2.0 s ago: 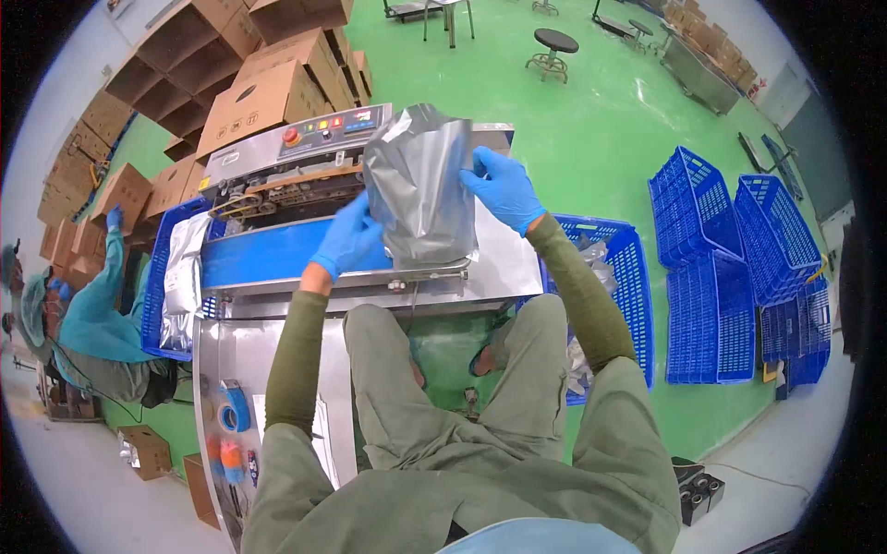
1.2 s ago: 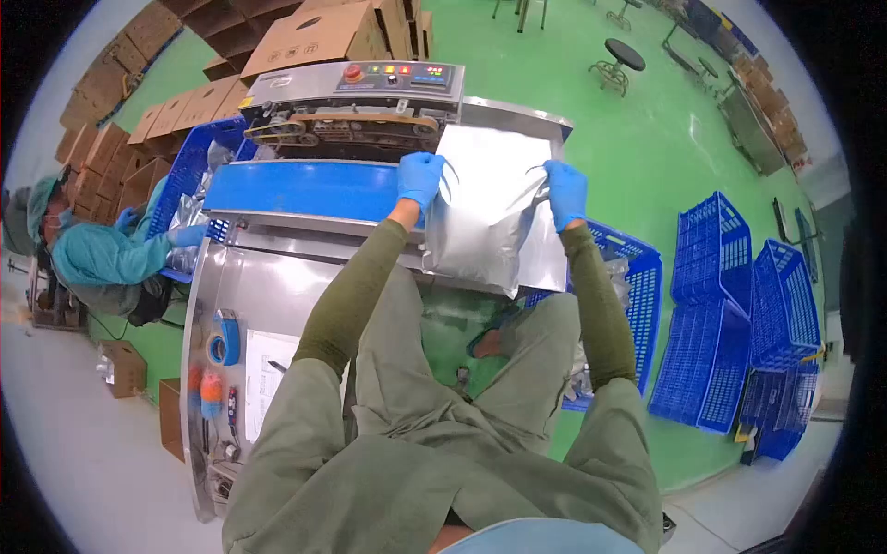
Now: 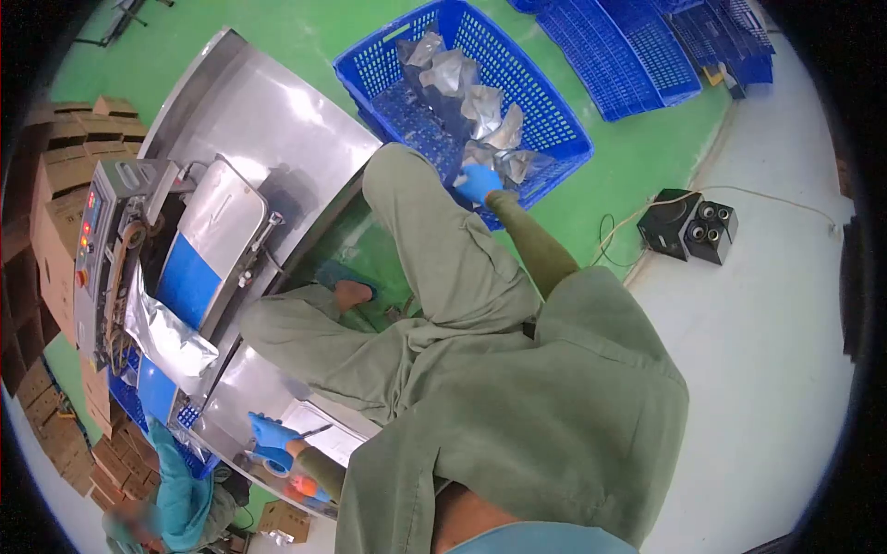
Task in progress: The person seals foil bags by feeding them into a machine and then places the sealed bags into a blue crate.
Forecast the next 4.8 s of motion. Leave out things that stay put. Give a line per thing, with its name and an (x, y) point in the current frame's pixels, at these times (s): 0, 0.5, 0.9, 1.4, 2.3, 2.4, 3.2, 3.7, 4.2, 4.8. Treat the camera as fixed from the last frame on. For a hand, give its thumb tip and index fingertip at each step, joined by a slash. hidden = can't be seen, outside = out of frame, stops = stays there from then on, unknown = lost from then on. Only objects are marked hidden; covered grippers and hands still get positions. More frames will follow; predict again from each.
silver foil bag: (478, 157) (498, 114) (170, 118) (161, 221) (226, 223) (219, 233) (180, 319) stops
silver foil bag: hidden (489, 185) (489, 185) (489, 185) (489, 185) (489, 185) (489, 185) (493, 173) (257, 61) (161, 230)
left hand: (248, 413)/(259, 413) (243, 416)/(256, 412) (241, 238)/(164, 234) (201, 281)/(166, 257) (174, 235)/(184, 237) (166, 245)/(179, 244) (183, 410)/(187, 400) (252, 441)/(254, 434) (302, 289)/(210, 277) (200, 290)/(174, 265)
right hand: (459, 178)/(464, 176) (458, 132)/(466, 129) (137, 348)/(145, 307) (186, 188)/(189, 165) (193, 150)/(209, 157) (179, 163)/(194, 171) (384, 106)/(395, 100) (471, 200)/(478, 197) (186, 288)/(224, 254) (136, 227)/(133, 213)

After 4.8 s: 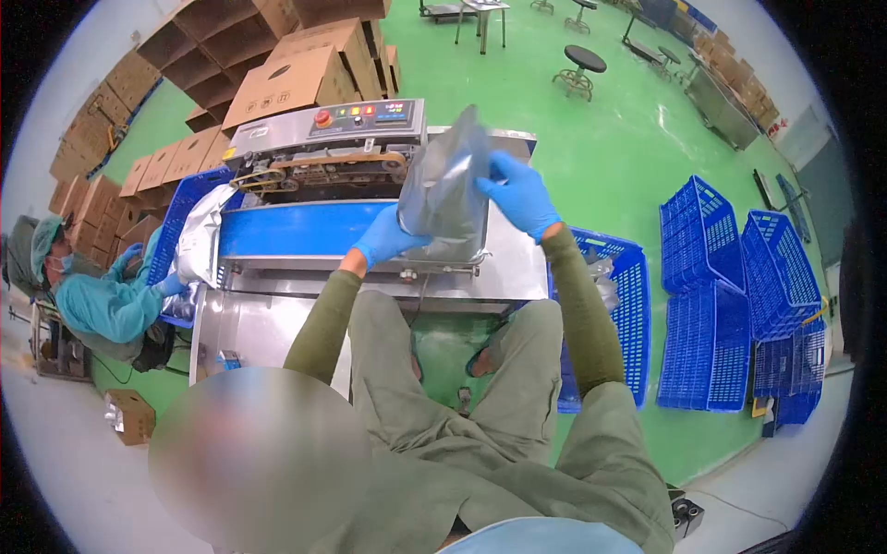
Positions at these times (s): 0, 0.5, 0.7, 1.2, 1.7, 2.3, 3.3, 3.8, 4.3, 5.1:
silver foil bag: (446, 187) (448, 220) (447, 192) (438, 228) (337, 246) (206, 247) (206, 247) (206, 247) hidden hidden
silver foil bag: hidden hidden hidden hidden hidden (599, 272) (415, 180) (437, 212) (453, 225) (353, 225)
left hand: (427, 238)/(423, 208) (385, 192)/(385, 180) (390, 180)/(394, 179) (395, 189)/(400, 199) (304, 210)/(307, 217) (234, 387)/(234, 396) (432, 230)/(419, 209) (377, 198)/(378, 185) (406, 186)/(407, 199) (322, 203)/(328, 205)
right hand: (490, 174)/(491, 168) (514, 189)/(514, 182) (509, 185)/(511, 183) (479, 188)/(479, 188) (461, 171)/(460, 181) (584, 253)/(587, 260) (477, 192)/(494, 172) (501, 183)/(505, 175) (501, 174)/(500, 179) (469, 191)/(470, 200)

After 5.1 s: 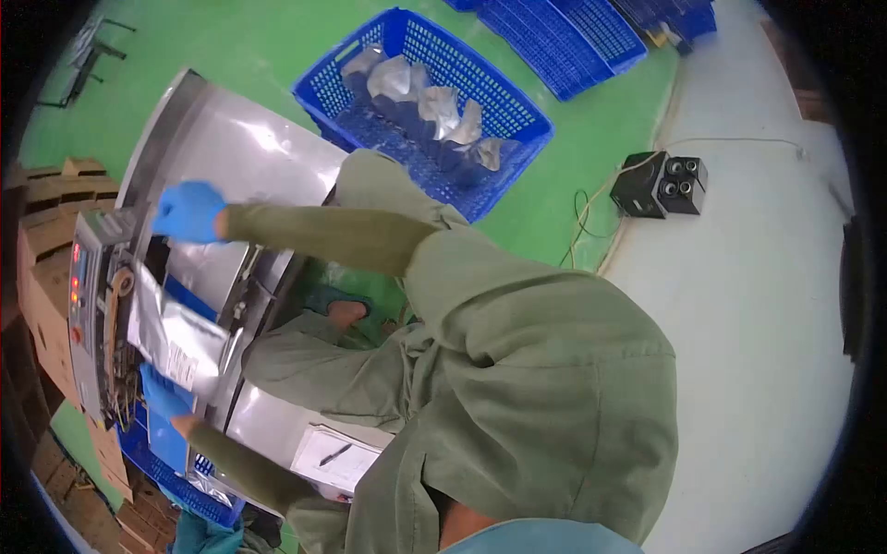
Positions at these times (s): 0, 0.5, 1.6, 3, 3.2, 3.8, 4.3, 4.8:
silver foil bag: (177, 337) (168, 401) (168, 401) hidden hidden hidden hidden hidden
silver foil bag: (488, 152) (490, 124) (148, 255) (210, 278) (187, 338) (171, 421) stops
silver foil bag: (467, 125) (467, 125) (467, 125) (467, 125) (467, 125) (471, 116) (179, 189) (152, 308)
left hand: (148, 370)/(153, 356) (237, 469)/(239, 464) (176, 334)/(145, 321) (153, 326)/(150, 327) (164, 386)/(166, 377) (272, 451)/(269, 455) (223, 242)/(174, 235) (165, 333)/(137, 322)
right hand: (167, 218)/(181, 215) (480, 149)/(483, 144) (133, 278)/(132, 261) (162, 251)/(155, 246) (162, 218)/(168, 214) (454, 119)/(462, 117) (191, 349)/(183, 320) (146, 237)/(141, 226)

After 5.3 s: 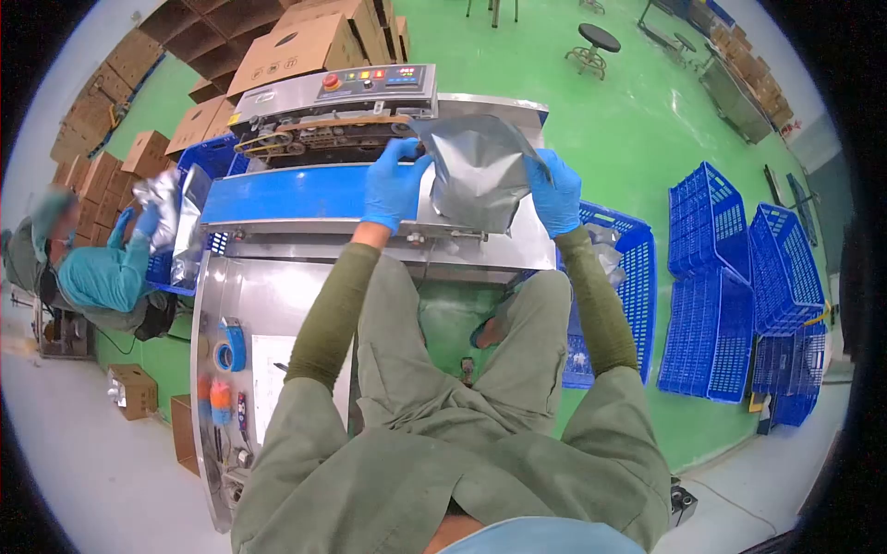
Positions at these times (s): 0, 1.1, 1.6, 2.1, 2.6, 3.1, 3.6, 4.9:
silver foil bag: (477, 170) (400, 194) (228, 206) (228, 206) (228, 206) (228, 206) hidden hidden
silver foil bag: hidden hidden (606, 301) (644, 235) (431, 138) (449, 185) (451, 202) (217, 218)
left hand: (426, 160)/(419, 146) (358, 161)/(352, 164) (240, 292)/(234, 298) (467, 247)/(459, 225) (447, 197)/(435, 167) (388, 157)/(393, 142) (412, 161)/(409, 170) (290, 286)/(292, 297)
right hand: (529, 163)/(531, 156) (444, 154)/(448, 154) (588, 304)/(595, 302) (621, 240)/(622, 252) (509, 143)/(517, 139) (522, 162)/(523, 156) (497, 153)/(499, 158) (619, 270)/(621, 277)

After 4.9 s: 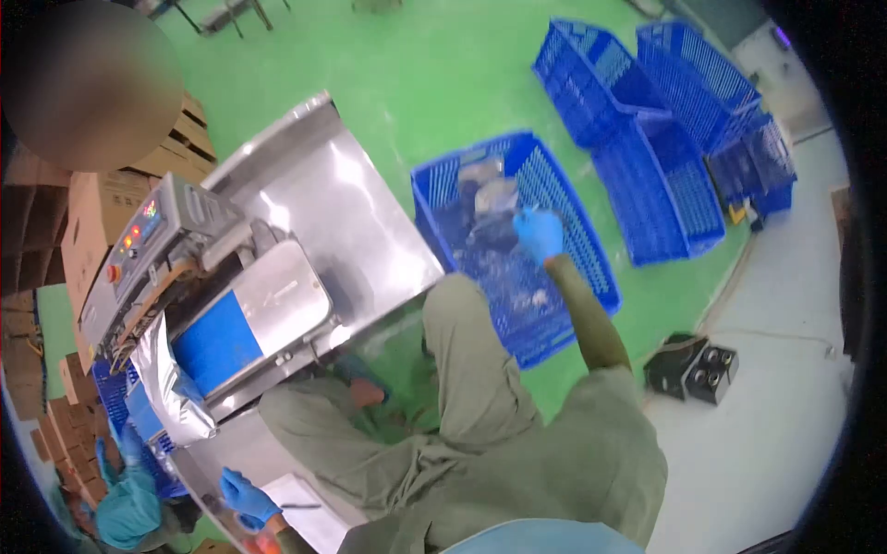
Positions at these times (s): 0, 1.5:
silver foil bag: (499, 205) (248, 293)
left hand: (230, 471)/(240, 474) (179, 315)/(195, 315)
right hand: (518, 220)/(526, 224) (264, 238)/(270, 241)

